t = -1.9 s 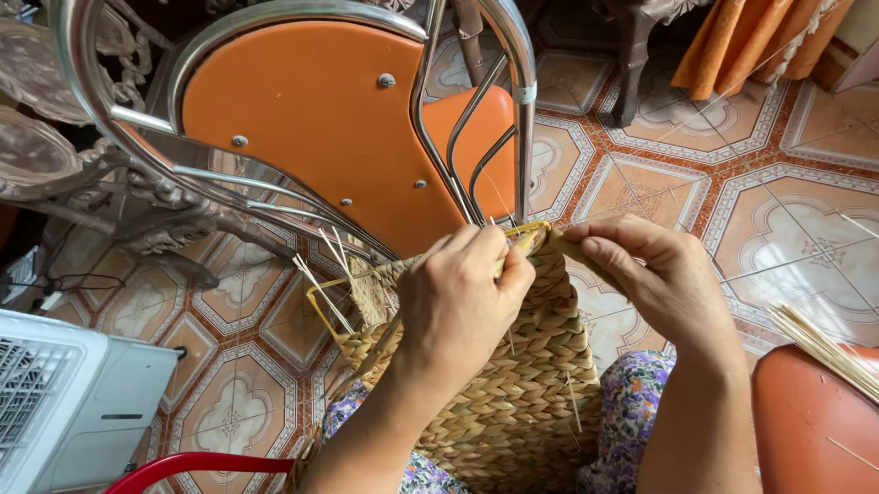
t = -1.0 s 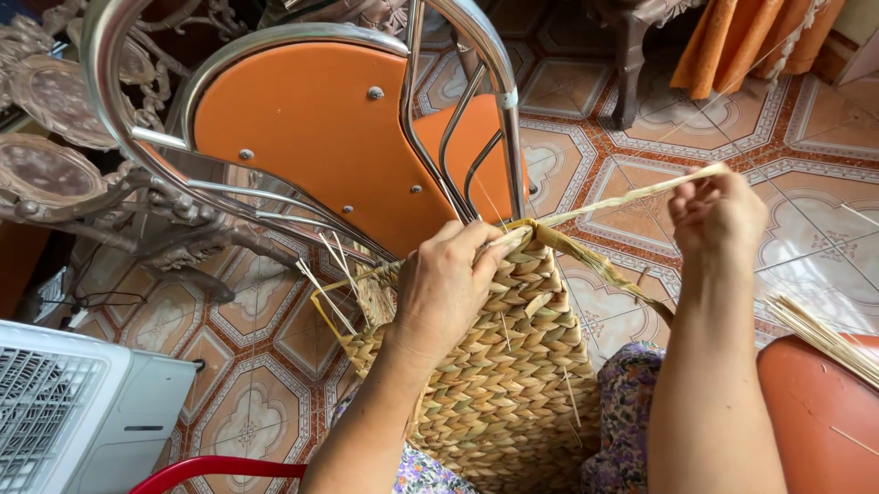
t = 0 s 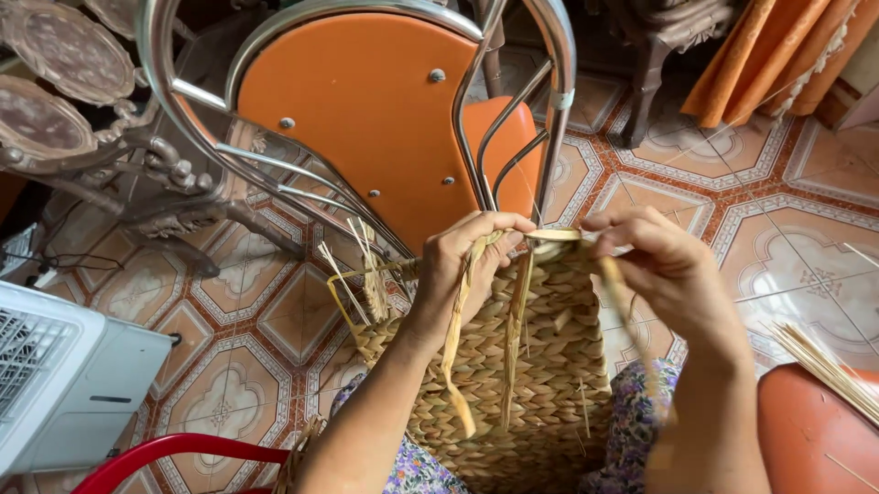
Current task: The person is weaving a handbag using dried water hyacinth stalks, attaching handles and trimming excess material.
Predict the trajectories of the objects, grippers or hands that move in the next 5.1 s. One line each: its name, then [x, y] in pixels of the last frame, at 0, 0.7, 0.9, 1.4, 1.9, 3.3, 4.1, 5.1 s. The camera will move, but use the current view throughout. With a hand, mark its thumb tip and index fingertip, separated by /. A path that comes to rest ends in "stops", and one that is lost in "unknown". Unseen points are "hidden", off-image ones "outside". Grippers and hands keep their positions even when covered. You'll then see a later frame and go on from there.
woven water hyacinth handbag: [497, 370] [491, 375] [487, 376] [480, 375] [483, 371] [480, 370] stops
thick dried water hyacinth stalk piece: [615, 288] [507, 338] [554, 341] hidden hidden [477, 164] [418, 262] [442, 208]
left hand: [521, 237]/[530, 226] [516, 252]/[529, 224] [554, 230]/[555, 217] [538, 268]/[520, 220] [521, 249]/[493, 249] [529, 247]/[520, 230] [468, 263]/[466, 255] [512, 232]/[513, 220]
right hand: [605, 259]/[594, 250] [571, 232]/[574, 212] [576, 233]/[584, 230] [553, 231]/[546, 220] [566, 226]/[573, 226] [550, 229]/[555, 222] [528, 224]/[535, 220] [534, 226]/[538, 221]

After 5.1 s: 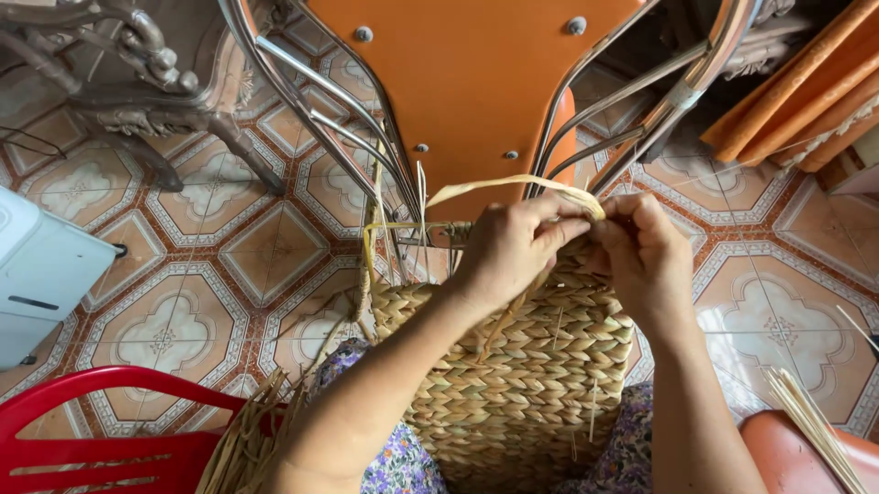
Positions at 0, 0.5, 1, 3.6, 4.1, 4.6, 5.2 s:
black-handled scissors: hidden hidden hidden outside [673, 295] [665, 285] [696, 413]
thick dried water hyacinth stalk piece: [515, 181] hidden hidden [530, 269] [517, 284] [524, 267] [247, 356]
left hand: [582, 226]/[582, 213] [535, 245]/[515, 236] [564, 277]/[544, 242] [519, 284]/[529, 264] [541, 297]/[534, 275] [532, 278]/[528, 263] [209, 367]/[206, 359]
right hand: [597, 224]/[604, 220] [574, 232]/[586, 235] [647, 201]/[635, 199] outside [670, 353]/[702, 282] [672, 339]/[684, 263] unknown

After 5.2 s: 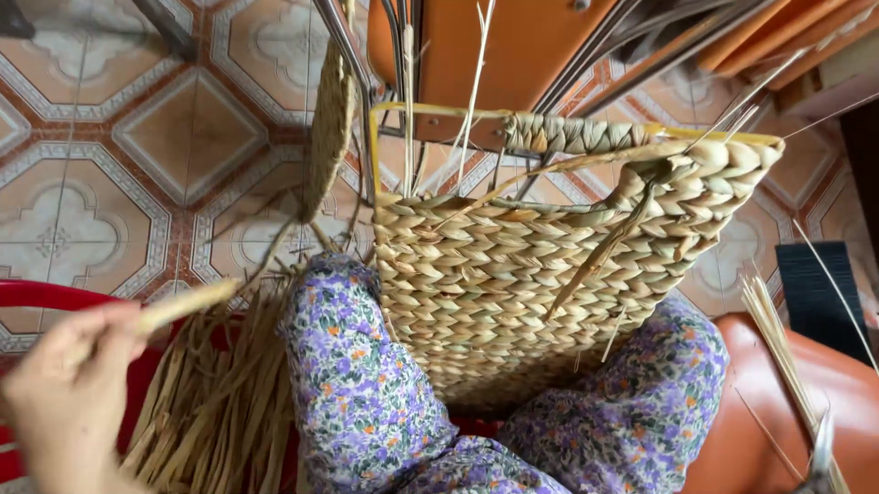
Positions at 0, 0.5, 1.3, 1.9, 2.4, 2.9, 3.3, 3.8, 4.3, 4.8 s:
woven water hyacinth handbag: [529, 268] [529, 268] [516, 290] [499, 288] [509, 268] [509, 254] [529, 244] [525, 246] [520, 249] [517, 247]
black-handled scissors: [729, 343] outside hidden hidden hidden hidden hidden hidden hidden hidden
left hand: [132, 320]/[126, 310] [509, 266]/[499, 253] [582, 147]/[568, 136] [556, 192]/[554, 181] [602, 139]/[598, 120] [584, 145]/[595, 121] [596, 141]/[611, 114] [584, 120]/[581, 98] [578, 127]/[564, 121] [573, 131]/[557, 119]

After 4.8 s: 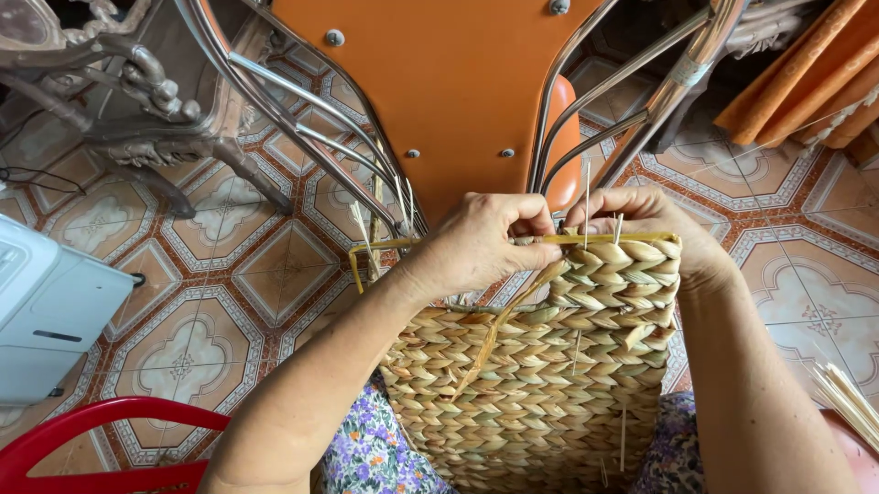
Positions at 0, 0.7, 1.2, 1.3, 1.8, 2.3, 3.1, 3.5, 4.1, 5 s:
woven water hyacinth handbag: [525, 360] [516, 357] [515, 357] [518, 357] [522, 355] [523, 356] [503, 368] [493, 370] stops
left hand: [556, 254]/[543, 242] [535, 253]/[526, 241] [533, 251]/[518, 226] [534, 252]/[522, 226] [539, 251]/[528, 232] [541, 252]/[533, 232] [538, 261]/[535, 261] [536, 255]/[533, 261] [531, 255]/[528, 259] [534, 257]/[525, 245]
right hand: [589, 227]/[575, 225] [569, 227]/[554, 227] [550, 233]/[534, 233] [551, 235]/[532, 234] [552, 236]/[531, 237] [571, 234]/[533, 239] [588, 264]/[589, 257] [529, 269]/[545, 256] [537, 265]/[543, 251] [544, 278]/[540, 249]

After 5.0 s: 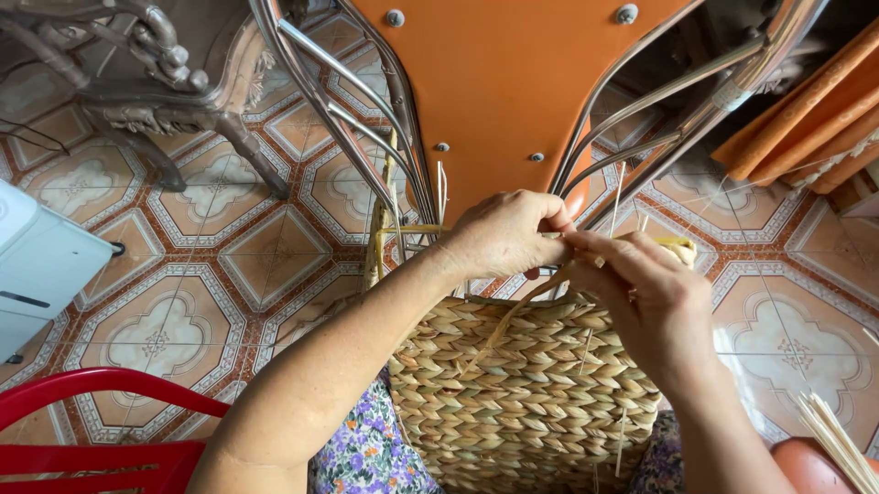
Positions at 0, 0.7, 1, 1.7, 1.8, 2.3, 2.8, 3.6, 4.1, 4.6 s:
left hand: [573, 251]/[562, 238] [574, 249]/[574, 243] [575, 252]/[575, 243] [597, 233]/[597, 230] [609, 241]/[599, 237] [608, 249]/[567, 249] [601, 268]/[588, 256] [588, 259]/[570, 252] [581, 251]/[576, 244] [585, 256]/[576, 246]
right hand: [587, 271]/[586, 242] [623, 315]/[613, 302] [808, 271]/[764, 272] [776, 297]/[751, 292] [707, 305]/[695, 293] [663, 324]/[652, 313] [633, 343]/[628, 335] [611, 267]/[626, 260] [603, 296]/[599, 259] [739, 209]/[717, 198]

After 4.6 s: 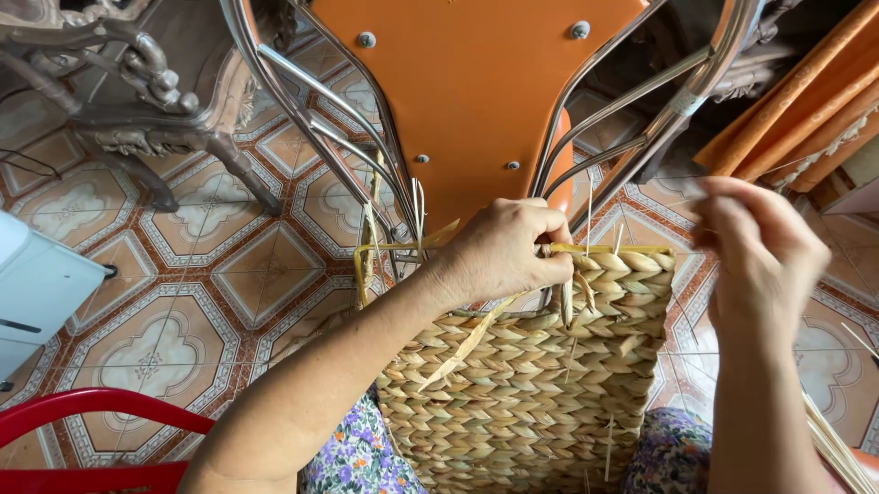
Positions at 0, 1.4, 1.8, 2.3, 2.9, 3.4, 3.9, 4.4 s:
woven water hyacinth handbag: [519, 370] [523, 369] [527, 374] [521, 382] [518, 380] [520, 379] [507, 377] [501, 378]
left hand: [563, 264]/[554, 255] [556, 248]/[578, 244] [563, 281]/[533, 244] [523, 305]/[523, 292] [562, 277]/[548, 265] [556, 265]/[550, 261] stops
right hand: [708, 214]/[687, 204] [620, 208]/[613, 217] [669, 225]/[659, 227] [578, 324]/[573, 298] [653, 311]/[653, 278] [609, 310]/[608, 286] [583, 295]/[597, 296] [573, 292]/[590, 293]

